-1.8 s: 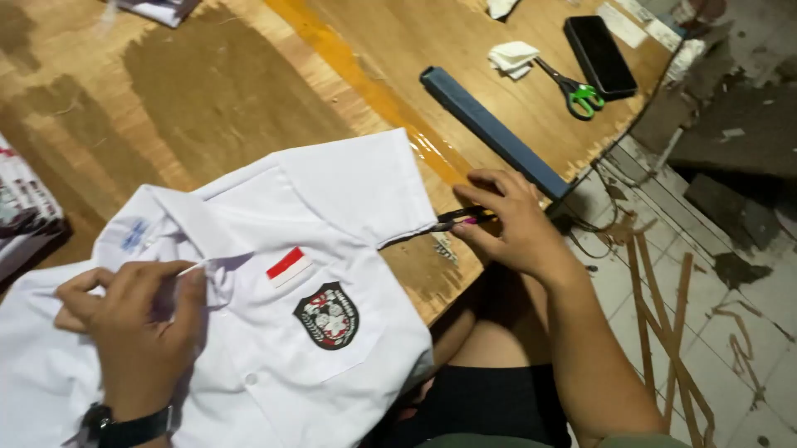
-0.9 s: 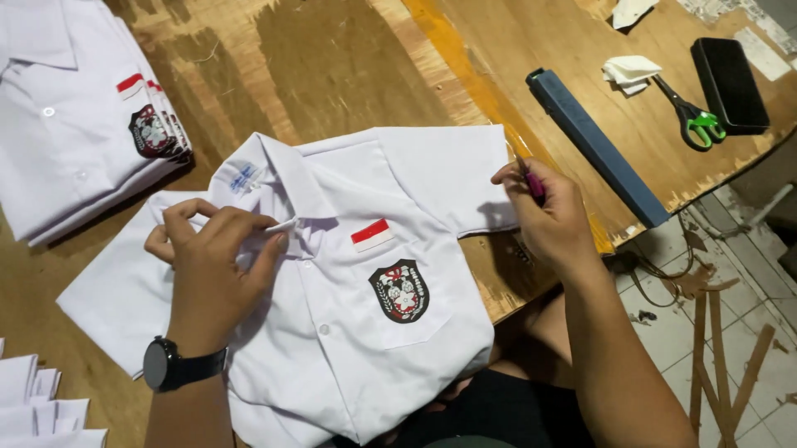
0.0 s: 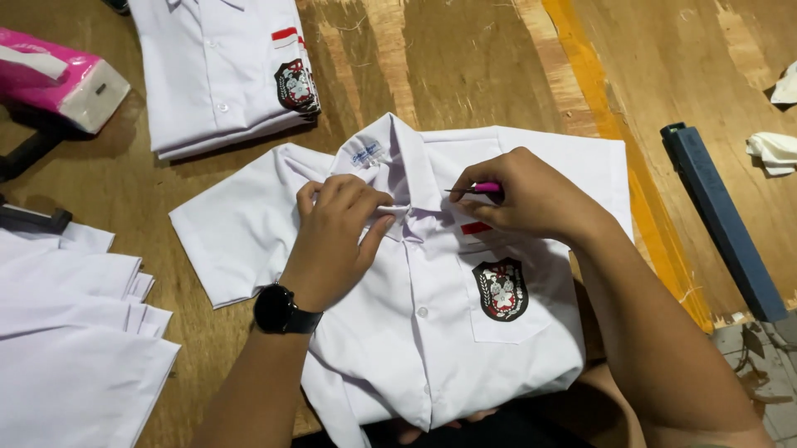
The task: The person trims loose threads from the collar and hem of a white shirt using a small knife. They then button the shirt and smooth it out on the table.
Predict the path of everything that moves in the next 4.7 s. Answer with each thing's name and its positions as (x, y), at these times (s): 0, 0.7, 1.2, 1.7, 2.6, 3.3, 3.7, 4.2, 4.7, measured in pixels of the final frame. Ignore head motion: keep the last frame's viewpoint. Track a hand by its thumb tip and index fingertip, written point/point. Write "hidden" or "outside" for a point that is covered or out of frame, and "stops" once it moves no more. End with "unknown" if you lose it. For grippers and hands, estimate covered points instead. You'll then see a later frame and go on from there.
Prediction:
white short-sleeved shirt with badge: (422, 306) (409, 302) (412, 285) (402, 272) (407, 287) stops
black and pink thread snips: (483, 189) (461, 209) (477, 214) (461, 208) (432, 225) stops
left hand: (392, 217)/(390, 205) (404, 233)/(397, 214) (399, 233)/(392, 204) (392, 228)/(399, 230) (394, 224)/(386, 214) stops
right hand: (467, 207)/(455, 196) (415, 232)/(412, 233) (420, 240)/(416, 217) (467, 230)/(435, 194) (423, 234)/(427, 209) (419, 237)/(423, 212) stops

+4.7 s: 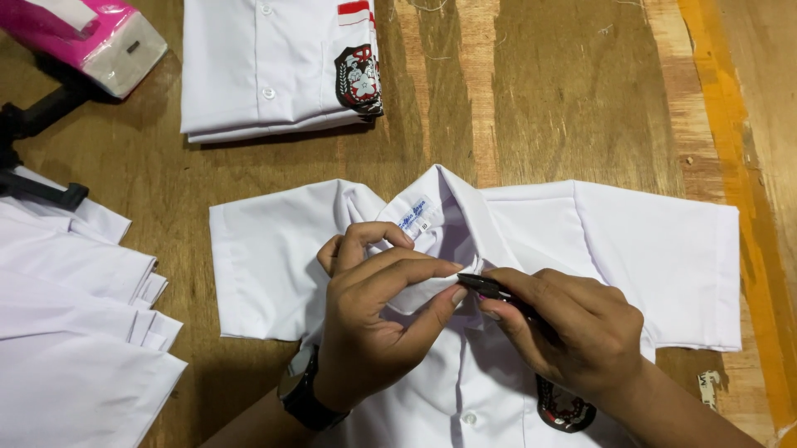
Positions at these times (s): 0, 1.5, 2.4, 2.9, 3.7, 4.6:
white short-sleeved shirt with badge: (470, 391) (469, 389) (488, 334) (493, 343) (489, 340) (487, 354)
black and pink thread snips: (504, 299) (551, 260) (607, 217) (557, 371) (499, 383) (662, 362)
left hand: (460, 287)/(453, 273) (458, 281)/(450, 281) (420, 246)/(403, 246) (484, 414)/(482, 371) (469, 404)/(478, 342) (402, 398)/(351, 339)
right hand: (487, 304)/(494, 273) (569, 275)/(531, 255) (540, 195)/(557, 187) (517, 367)/(515, 341) (503, 378)/(493, 341) (614, 353)/(633, 349)

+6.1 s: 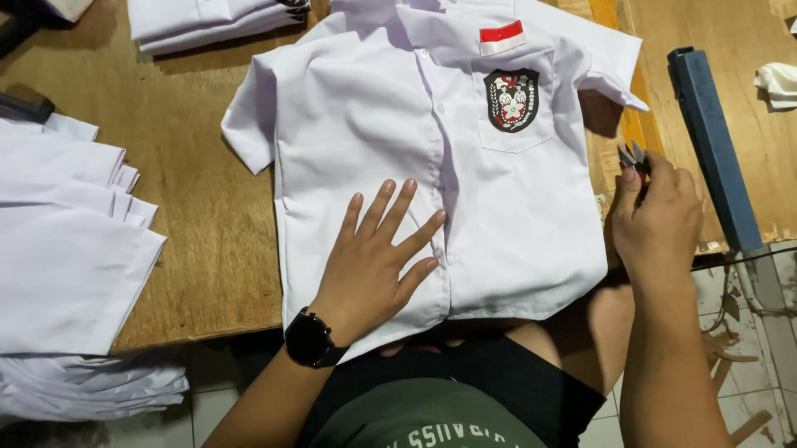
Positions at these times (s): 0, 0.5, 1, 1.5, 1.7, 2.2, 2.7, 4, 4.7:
white short-sleeved shirt with badge: (436, 162) (430, 159) (434, 145) (438, 143) (443, 144) (445, 141) (443, 141) (432, 145) (442, 157)
left hand: (436, 262)/(445, 212) (435, 223)/(429, 175) (436, 184)/(432, 181) (435, 181)/(432, 181) (432, 178)/(430, 177) (482, 172)/(475, 180) (429, 176)/(424, 160) (440, 239)/(416, 235) (490, 172)/(531, 135)
right hand: (633, 173)/(651, 153) (447, 181)/(451, 178) (460, 189)/(453, 182) (456, 191)/(453, 193) (492, 174)/(485, 176) (488, 186)/(481, 188) (459, 185)/(488, 186) (495, 202)/(500, 160) (595, 250)/(583, 194)

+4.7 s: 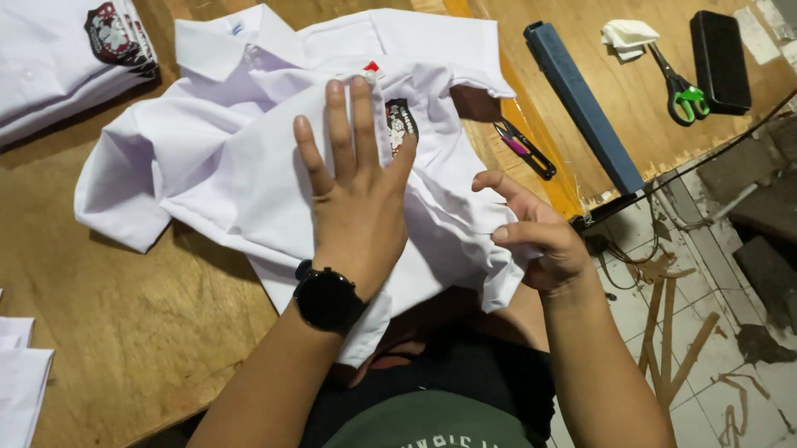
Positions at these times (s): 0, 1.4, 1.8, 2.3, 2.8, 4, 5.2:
white short-sleeved shirt with badge: (330, 187) (331, 174) (334, 170) (334, 170) (334, 170) (340, 174) (322, 202)
left hand: (384, 188)/(412, 143) (469, 225)/(439, 242) (452, 238)/(415, 236) (453, 223)/(422, 238) (446, 207)/(401, 225) (361, 252)/(311, 221) (335, 248)/(327, 239)
right hand: (497, 240)/(476, 187) (542, 179)/(562, 157) (533, 175)/(559, 149) (534, 176)/(555, 148) (534, 175)/(554, 146) (533, 218)/(539, 209) (367, 244)/(371, 231)

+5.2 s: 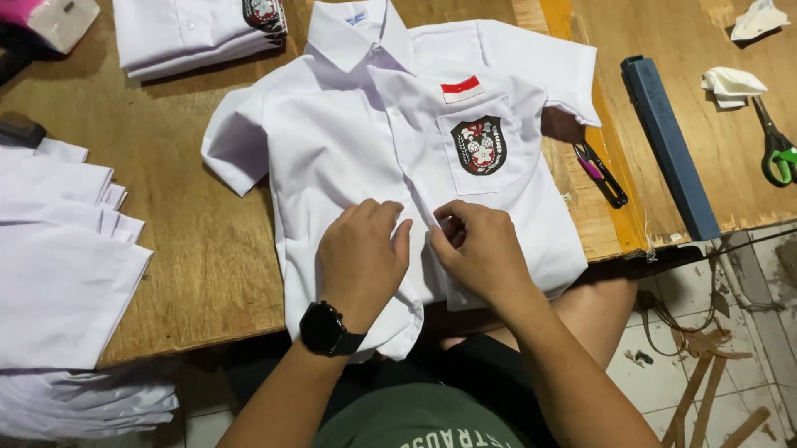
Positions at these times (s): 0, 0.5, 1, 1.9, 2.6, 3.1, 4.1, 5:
left hand: (405, 223)/(398, 214) (443, 199)/(444, 187) (440, 179)/(435, 185) (316, 303)/(300, 289) (418, 238)/(414, 245) (418, 239)/(419, 240) stops
right hand: (431, 228)/(435, 219) (444, 210)/(439, 213) (440, 212)/(438, 215) (433, 244)/(438, 250) (439, 232)/(443, 233) (434, 242)/(433, 244) (427, 240)/(435, 245) (427, 238)/(433, 241)

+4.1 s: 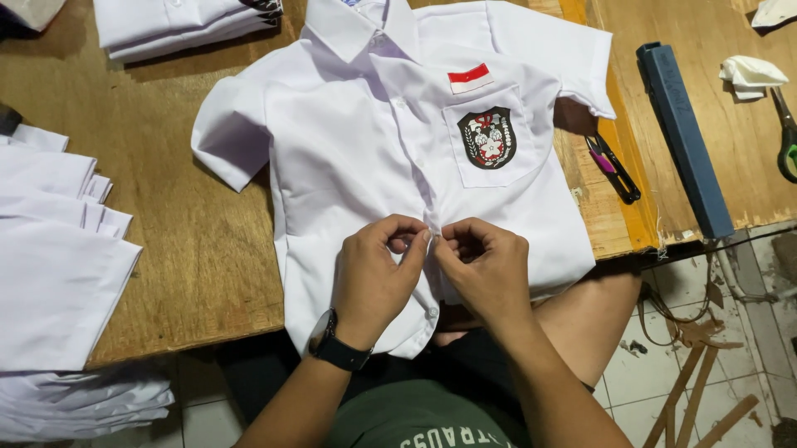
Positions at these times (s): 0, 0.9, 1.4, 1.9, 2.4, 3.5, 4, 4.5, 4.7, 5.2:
left hand: (426, 235)/(426, 234) (425, 232)/(425, 235) (424, 231)/(425, 231) (415, 234)/(421, 231) (421, 221)/(420, 231) (427, 216)/(425, 217) (429, 237)/(439, 219) (437, 238)/(439, 222) (442, 237)/(438, 221) (432, 237)/(431, 229)
right hand: (433, 236)/(441, 241) (432, 234)/(438, 238) (432, 235)/(432, 234) (430, 237)/(432, 232) (424, 234)/(429, 233) (441, 221)/(441, 230) (440, 224)/(438, 232) (442, 228)/(441, 233) (442, 229)/(434, 233) (440, 236)/(434, 234)

